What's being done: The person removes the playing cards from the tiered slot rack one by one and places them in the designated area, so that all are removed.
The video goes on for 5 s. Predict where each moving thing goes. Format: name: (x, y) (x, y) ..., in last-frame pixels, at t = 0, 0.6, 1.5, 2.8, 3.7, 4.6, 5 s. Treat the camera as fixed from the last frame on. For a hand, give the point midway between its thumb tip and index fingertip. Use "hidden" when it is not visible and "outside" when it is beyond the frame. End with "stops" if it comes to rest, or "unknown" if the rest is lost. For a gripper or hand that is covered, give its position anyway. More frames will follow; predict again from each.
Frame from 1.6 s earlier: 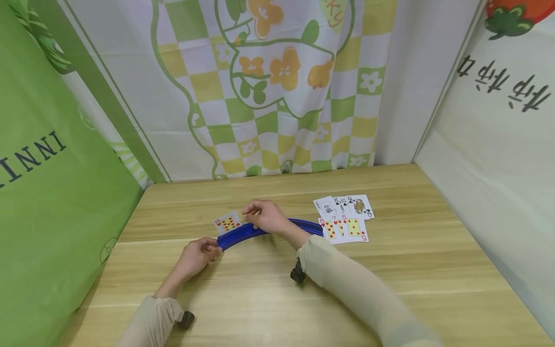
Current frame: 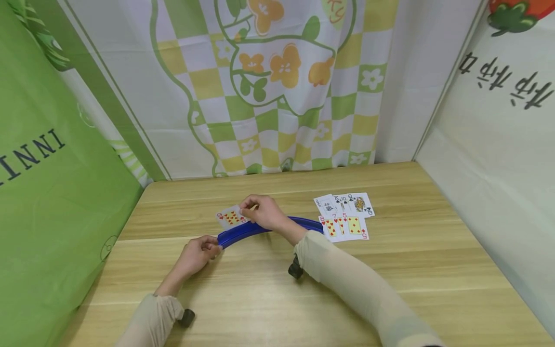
nine of hearts playing card: (232, 218) (240, 213) (263, 209) (302, 206) (327, 208) (350, 213) (359, 217)
right hand: (244, 210) (253, 206) (276, 202) (315, 199) (340, 200) (363, 205) (370, 208)

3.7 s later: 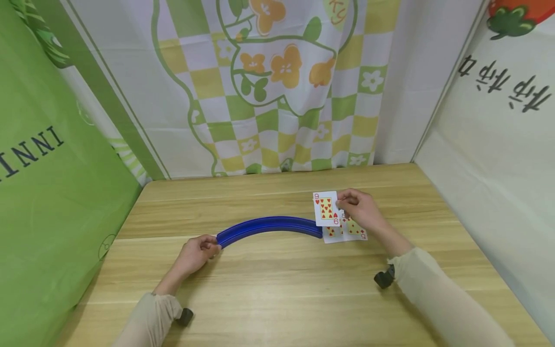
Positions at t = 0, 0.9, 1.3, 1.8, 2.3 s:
nine of hearts playing card: (326, 208) (349, 213) (358, 218) (363, 223) (365, 229)
right hand: (339, 201) (363, 206) (369, 209) (375, 212) (380, 216)

